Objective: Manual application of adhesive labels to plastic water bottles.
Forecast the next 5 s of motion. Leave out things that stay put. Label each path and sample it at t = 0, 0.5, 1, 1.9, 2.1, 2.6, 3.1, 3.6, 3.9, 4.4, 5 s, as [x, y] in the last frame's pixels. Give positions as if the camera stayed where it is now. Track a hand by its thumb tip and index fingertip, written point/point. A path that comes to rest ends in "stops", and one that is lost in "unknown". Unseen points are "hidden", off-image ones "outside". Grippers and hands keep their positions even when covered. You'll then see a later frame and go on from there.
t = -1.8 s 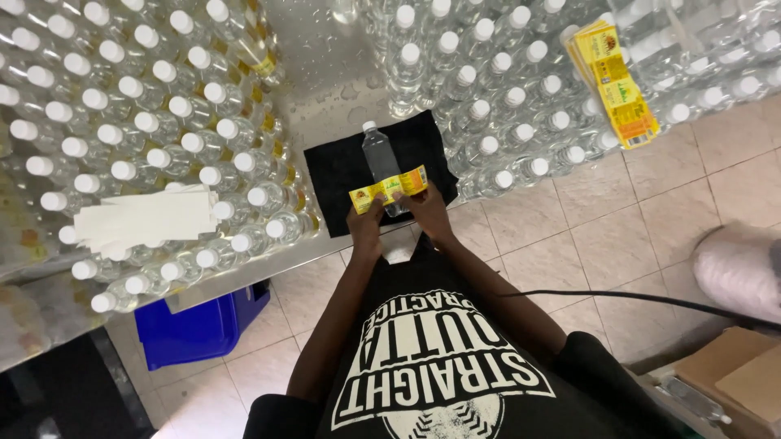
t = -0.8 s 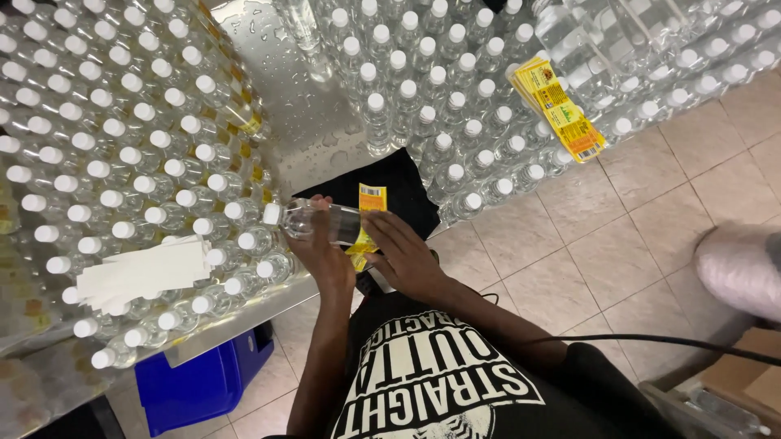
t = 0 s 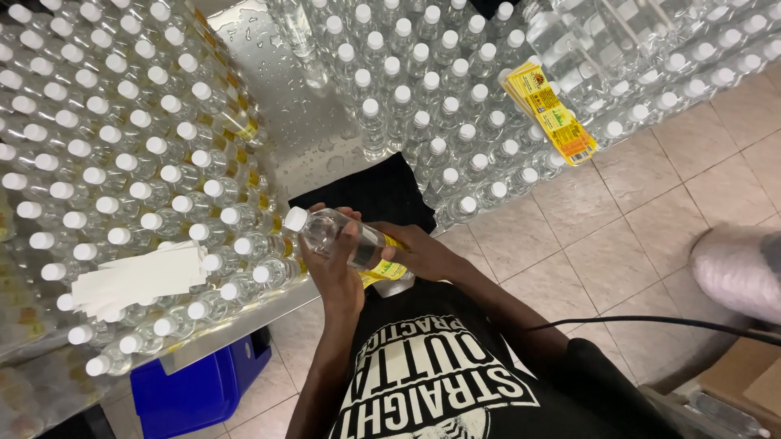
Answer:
clear water bottle with white cap: [344, 237] [371, 232] [414, 195] [349, 231] [341, 212] [248, 142] [240, 136] stops
clear water bottle with white cap: hidden hidden hidden hidden hidden hidden hidden [284, 52] [319, 175] [360, 219] [360, 208]
yellow adhesive label: [386, 260] [394, 257] [374, 221] [367, 267] [357, 249] [267, 164] [262, 151] stops
left hand: [357, 224]/[321, 207] [413, 244]/[378, 199] [412, 258]/[381, 230] [388, 256]/[355, 223] [377, 258]/[355, 230] [378, 258]/[356, 233] [373, 265]/[353, 234] [371, 261]/[348, 231] [367, 270]/[337, 239] [339, 250]/[330, 236] [346, 186]/[316, 158]
right hand: [381, 253]/[355, 230] [369, 271]/[372, 216] [394, 224]/[422, 173] [348, 266]/[340, 207] [332, 245]/[322, 195] [243, 159]/[248, 118] [288, 97]/[265, 73] [274, 35]/[274, 18] [293, 133]/[310, 127] [333, 183]/[343, 170] [352, 240]/[334, 211]

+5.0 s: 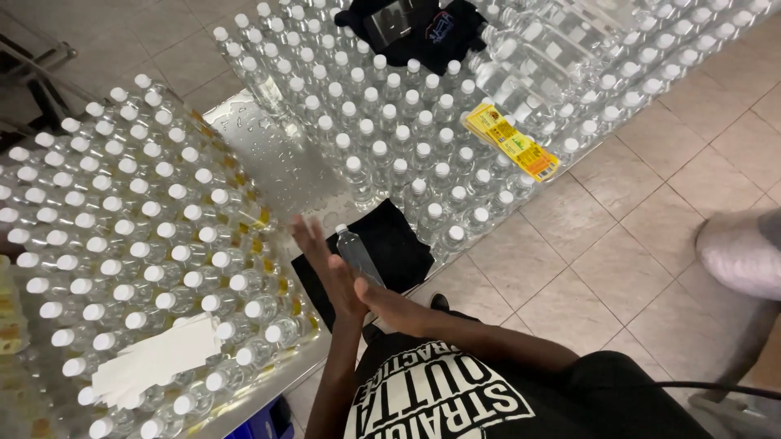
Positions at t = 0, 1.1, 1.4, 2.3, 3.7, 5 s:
yellow adhesive label: [512, 144] [518, 144] [524, 154] [466, 239] [424, 253] [416, 229]
left hand: [343, 234]/[313, 214] [392, 261]/[390, 244] [397, 263]/[399, 250] [448, 257]/[440, 240] [405, 242]/[407, 238] [362, 262]/[371, 248]
right hand: [354, 279]/[335, 259] [547, 180]/[537, 173] [546, 185]/[544, 177] [466, 234]/[455, 218] [413, 241]/[409, 229] [430, 232]/[429, 226]

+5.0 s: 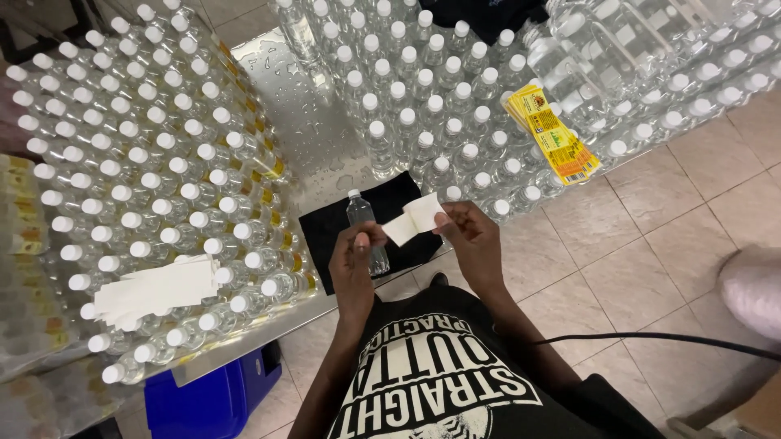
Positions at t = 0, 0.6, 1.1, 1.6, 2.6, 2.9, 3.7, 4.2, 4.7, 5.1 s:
yellow adhesive label: [422, 213] [414, 249] [412, 260] [401, 224] [404, 218] [388, 220] [362, 223] [370, 251] [385, 228] [373, 240]
white backing paper strip: [398, 229] [389, 243] [381, 254] [268, 263] [160, 294] stops
left hand: [361, 236]/[373, 222] [393, 241]/[410, 226] [361, 238]/[384, 231] [199, 274]/[208, 258] [236, 261]/[224, 248] [384, 251]/[365, 220] [343, 227]/[344, 231] [371, 246]/[343, 218] [393, 268]/[394, 261] [357, 242]/[361, 247]
right hand: [438, 217]/[438, 210] [403, 252]/[398, 242] [402, 255]/[393, 242] [463, 219]/[458, 211] [427, 215]/[418, 207] [395, 229]/[387, 214] [403, 229]/[397, 222] [389, 241]/[396, 215] [401, 222]/[406, 215] [394, 235]/[395, 233]

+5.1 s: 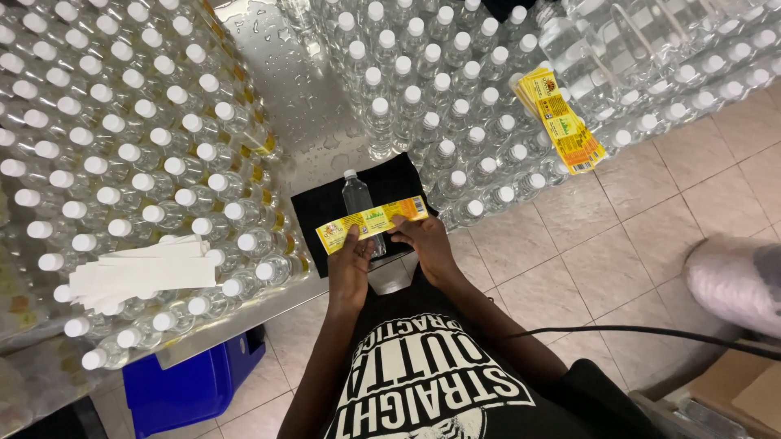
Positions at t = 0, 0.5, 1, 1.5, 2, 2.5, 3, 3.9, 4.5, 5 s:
clear water bottle with white cap: [361, 209] [361, 209] [361, 209] [361, 209] [361, 209] [356, 212] [347, 201] [332, 241] [396, 222] [399, 226]
yellow adhesive label: [372, 223] [368, 220] [367, 232] [366, 235] [367, 235] [367, 232] [370, 224] [370, 254] [358, 240] [362, 224]
left hand: [356, 224]/[360, 229] [353, 224]/[351, 227] [355, 231]/[350, 237] [353, 233]/[348, 242] [353, 235]/[348, 242] [358, 233]/[349, 236] [329, 237]/[323, 221] [345, 215]/[304, 200] [409, 248]/[357, 192] [388, 247]/[352, 214]
right hand: [394, 218]/[394, 215] [391, 218]/[393, 217] [383, 229]/[386, 228] [384, 232]/[386, 230] [383, 232]/[386, 231] [376, 235]/[385, 228] [381, 241]/[391, 212] [351, 263]/[359, 200] [380, 242]/[399, 189] [368, 254]/[400, 196]

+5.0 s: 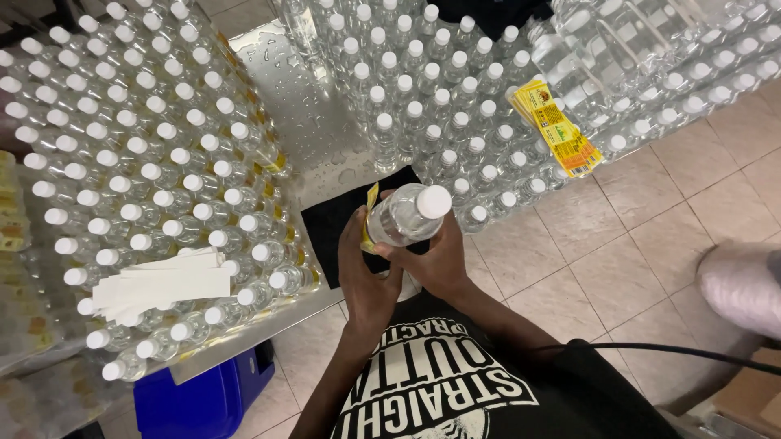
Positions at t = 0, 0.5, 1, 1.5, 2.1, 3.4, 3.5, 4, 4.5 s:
clear water bottle with white cap: [405, 216] [384, 224] [362, 231] [294, 175] [273, 170] [266, 171] stops
clear water bottle with white cap: hidden hidden hidden hidden hidden [323, 189] [350, 209] [365, 229] [388, 208]
yellow adhesive label: [370, 223] [369, 258] [368, 269] [306, 198] [287, 188] stops
left hand: [395, 245]/[360, 213] [397, 250]/[362, 214] [402, 265]/[380, 223] [390, 276]/[369, 252] [388, 260]/[361, 235] [303, 201]/[276, 194] [296, 200]/[272, 192] [343, 225]/[322, 212] [356, 244]/[346, 224]
right hand: [376, 248]/[404, 193] [369, 253]/[392, 195] [355, 266]/[362, 205] [284, 195]/[296, 158] [277, 190]/[276, 151] [322, 160]/[338, 164] [338, 177]/[354, 183] [347, 193]/[358, 187] [569, 180]/[554, 144]

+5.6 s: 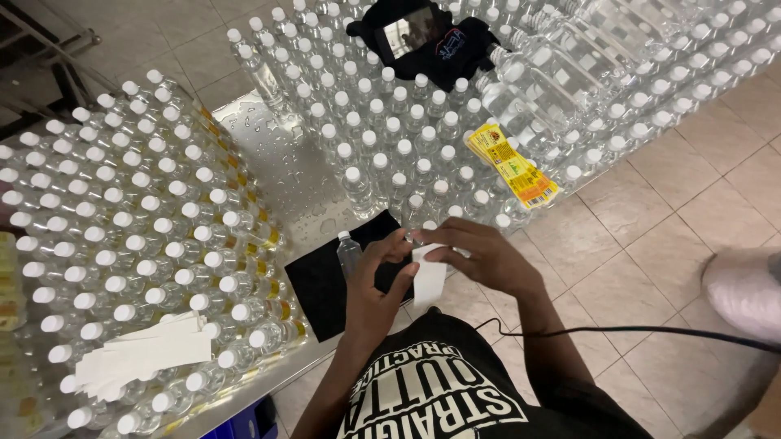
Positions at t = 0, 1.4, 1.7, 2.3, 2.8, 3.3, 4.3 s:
yellow adhesive label: [428, 273] [406, 261] [406, 269] [412, 268] [407, 296] [400, 273] [403, 266]
left hand: [412, 263]/[401, 233] [382, 261]/[382, 254] [383, 262]/[380, 255] [393, 266]/[392, 257] [401, 269]/[400, 260] [374, 266]/[373, 264] [411, 274]/[392, 253]
right hand: [431, 253]/[419, 234] [389, 268]/[390, 244] [386, 271]/[383, 250] [394, 263]/[391, 245] [404, 261]/[401, 250] [420, 254]/[419, 257] [414, 256]/[416, 252]

